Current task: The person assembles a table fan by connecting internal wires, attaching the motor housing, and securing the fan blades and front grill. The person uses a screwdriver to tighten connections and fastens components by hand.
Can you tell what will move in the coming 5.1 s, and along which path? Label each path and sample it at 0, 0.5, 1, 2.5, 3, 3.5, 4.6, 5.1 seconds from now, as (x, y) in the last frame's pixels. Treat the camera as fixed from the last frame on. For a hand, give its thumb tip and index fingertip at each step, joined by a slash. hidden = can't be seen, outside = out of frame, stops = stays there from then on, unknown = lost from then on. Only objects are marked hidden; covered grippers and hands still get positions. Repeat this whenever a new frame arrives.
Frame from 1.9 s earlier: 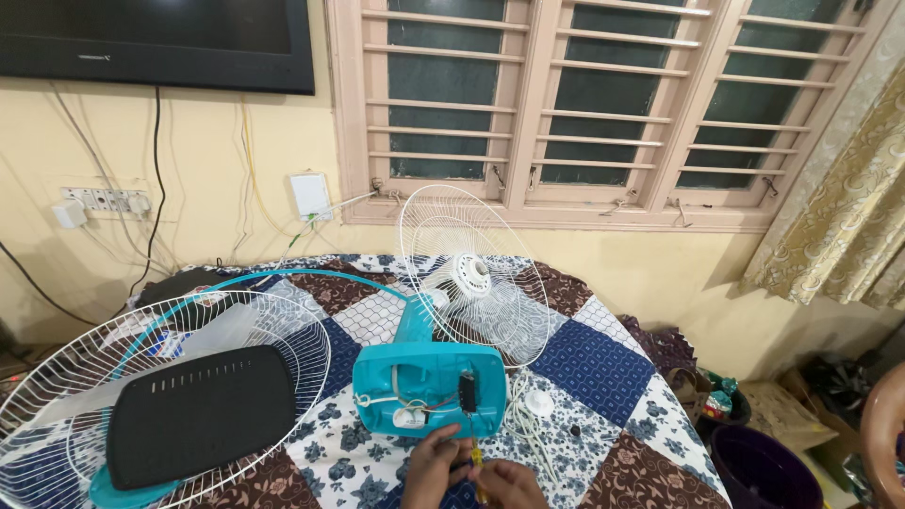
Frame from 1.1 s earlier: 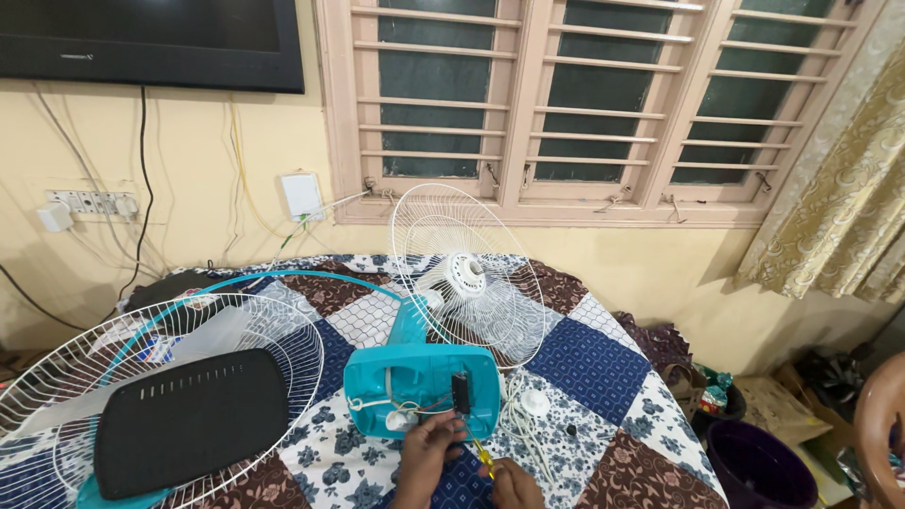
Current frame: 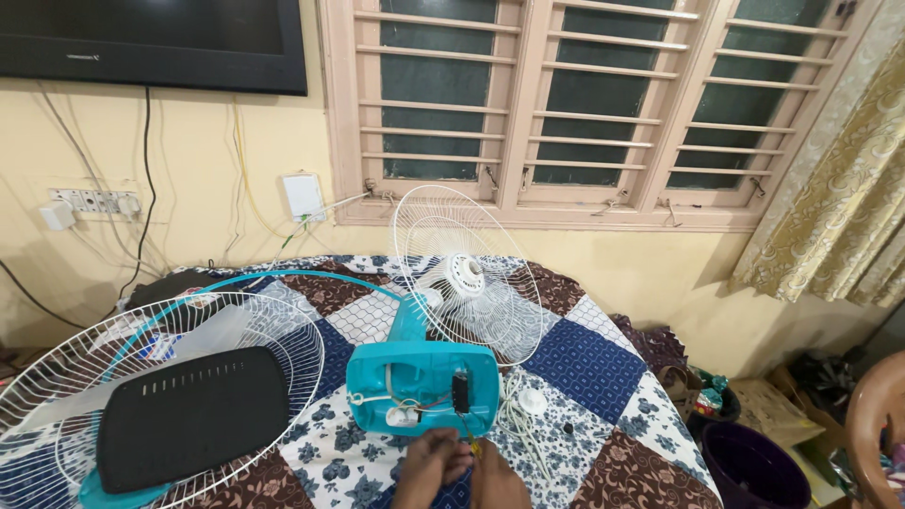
yellow-handled screwdriver: (475, 448) (475, 459) (475, 469) (476, 454) (474, 455) (468, 455) (474, 460) (477, 456)
right hand: (477, 460)/(482, 432) (474, 472)/(469, 438) (516, 449)/(496, 465) (479, 464)/(471, 448) (478, 463)/(468, 449) (467, 459)/(467, 439) (479, 473)/(468, 467) (480, 473)/(473, 464)

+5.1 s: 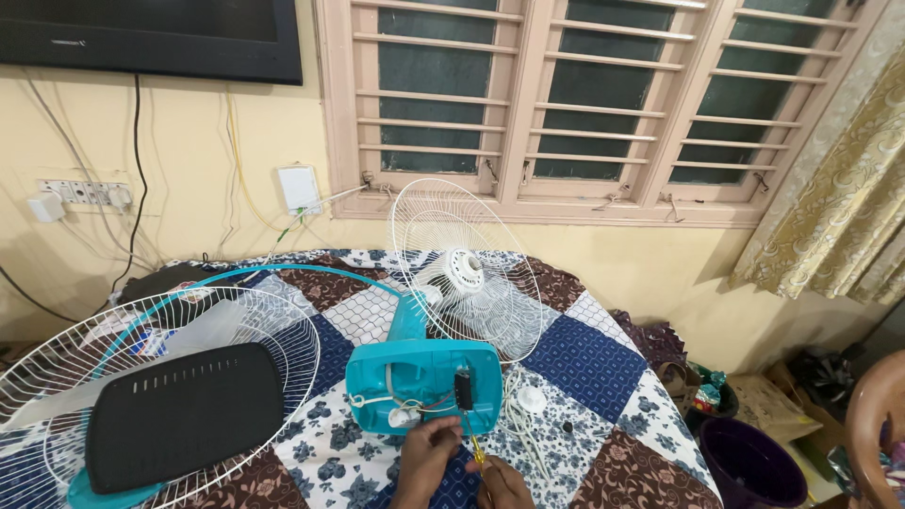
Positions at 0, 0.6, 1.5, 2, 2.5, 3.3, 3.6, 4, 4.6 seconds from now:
yellow-handled screwdriver: (478, 454) (475, 457) (481, 462) (477, 457) (483, 447) (569, 414) (571, 420) (570, 425) (558, 430)
left hand: (454, 432)/(458, 422) (459, 438)/(464, 433) (473, 440)/(476, 445) (458, 437)/(463, 436) (446, 437)/(452, 431) (507, 433)/(505, 436) (491, 441)/(490, 441) (483, 432)/(484, 435) (467, 432)/(463, 418)
right hand: (481, 471)/(474, 462) (471, 466)/(466, 467) (492, 469)/(478, 460) (486, 471)/(482, 462) (489, 471)/(492, 458) (571, 433)/(567, 428) (573, 435)/(580, 434) (563, 435)/(569, 439) (581, 418)/(593, 412)

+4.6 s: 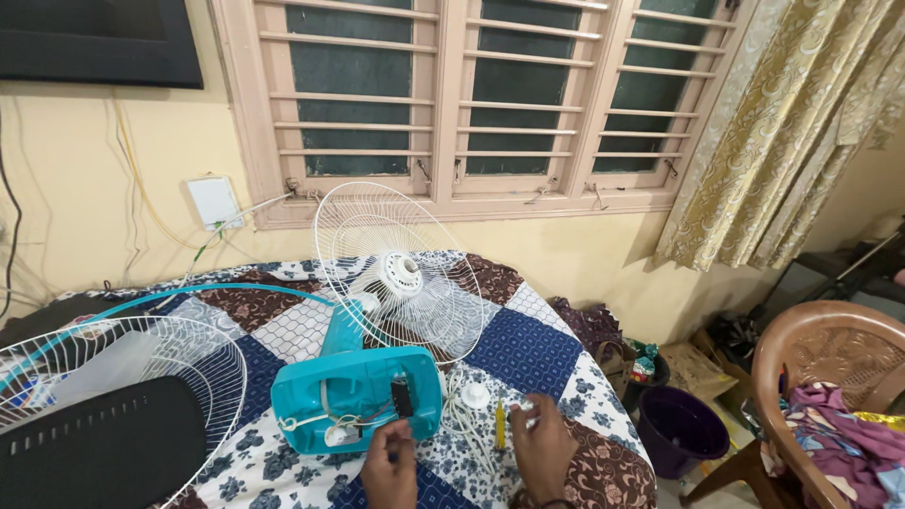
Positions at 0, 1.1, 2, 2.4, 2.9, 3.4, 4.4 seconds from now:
left hand: (407, 439)/(402, 425) (404, 441)/(394, 432) (402, 433)/(408, 431) (380, 440)/(383, 432) (366, 461)/(354, 449) (390, 463)/(389, 452) (406, 422)/(408, 432)
right hand: (518, 408)/(530, 400) (448, 408)/(451, 401) (463, 419)/(465, 408) (418, 430)/(413, 434) (404, 421)/(399, 434) (400, 426)/(406, 426) (441, 437)/(442, 435)

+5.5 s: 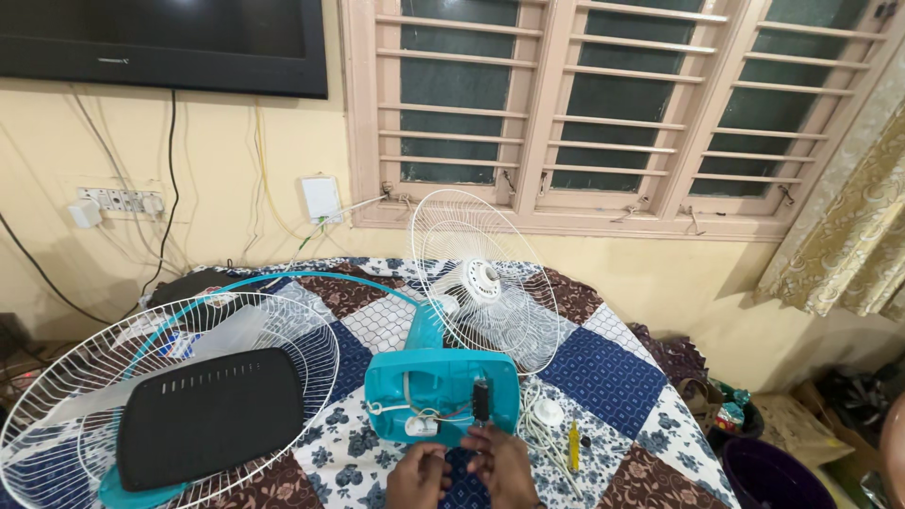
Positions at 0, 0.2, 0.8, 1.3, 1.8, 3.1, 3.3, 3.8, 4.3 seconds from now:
black push-button switch block: (481, 402) (480, 403) (478, 409) (476, 412) (478, 417) (474, 472) (472, 470) (469, 467) (466, 464)
left hand: (439, 455)/(444, 450) (438, 459)/(444, 452) (443, 459)/(448, 451) (470, 455)/(471, 427) (472, 450)/(469, 429) (460, 472)/(463, 439) (494, 456)/(496, 431) (501, 429)/(500, 426) (561, 452)/(556, 451)
right hand: (491, 426)/(473, 433) (487, 429)/(476, 432) (471, 433)/(470, 439) (483, 433)/(485, 431) (500, 454)/(503, 448) (507, 450)/(496, 453) (509, 448)/(497, 453) (544, 446)/(539, 435) (565, 459)/(562, 457)

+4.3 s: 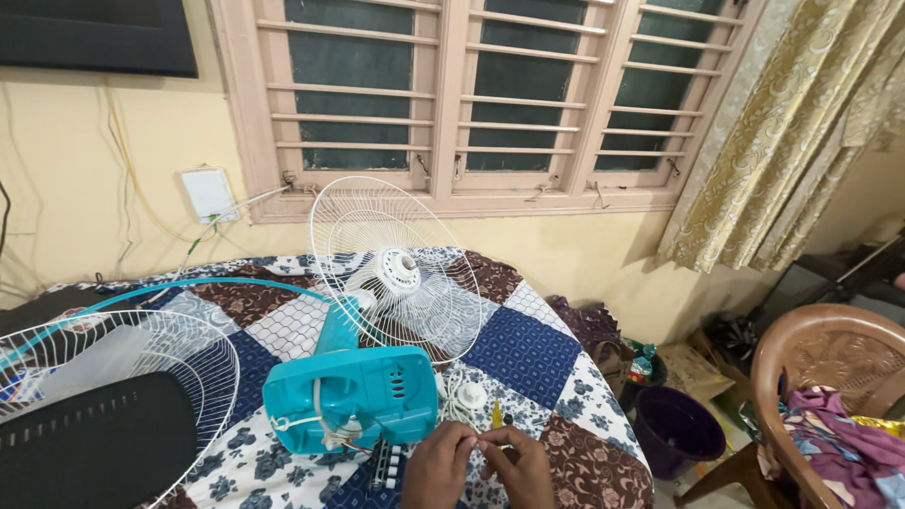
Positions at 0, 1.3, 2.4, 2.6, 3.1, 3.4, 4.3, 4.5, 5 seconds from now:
yellow-handled screwdriver: (496, 416) (496, 416) (496, 416) (496, 416) (501, 421) (499, 418) (412, 426) (407, 431) (384, 451)
left hand: (474, 438)/(470, 439) (444, 439)/(444, 423) (326, 443)/(322, 420) (373, 432)/(376, 413) (430, 441)/(429, 423) (417, 439)/(418, 423) (310, 429)/(298, 408) (331, 413)/(329, 393) (345, 440)/(335, 412)
right hand: (480, 443)/(478, 441) (518, 427)/(519, 408) (413, 437)/(414, 429) (446, 420)/(447, 412) (488, 430)/(504, 415) (496, 423)/(503, 411) (429, 442)/(410, 441) (405, 445)/(404, 437) (389, 458)/(383, 448)

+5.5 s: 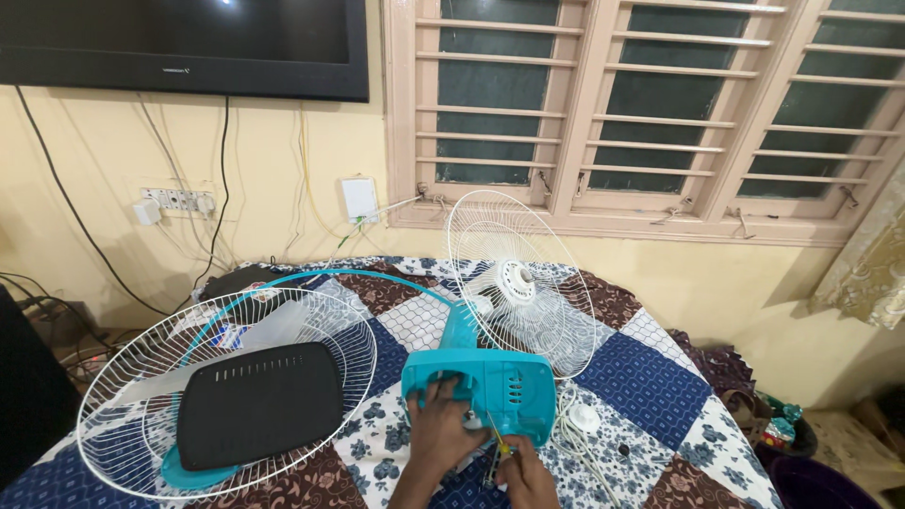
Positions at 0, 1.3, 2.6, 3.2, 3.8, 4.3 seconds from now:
yellow-handled screwdriver: (502, 445) (483, 449) (479, 441) (480, 442) (477, 440) (475, 429)
left hand: (489, 435)/(472, 414) (447, 407)/(446, 391) (464, 414)/(477, 405) (463, 417)/(476, 406) (457, 395)/(451, 348) (452, 382)/(446, 352)
right hand: (511, 460)/(502, 437) (492, 457)/(485, 449) (480, 454)/(477, 437) (481, 454)/(479, 438) (482, 449)/(477, 441) (479, 454)/(483, 428)

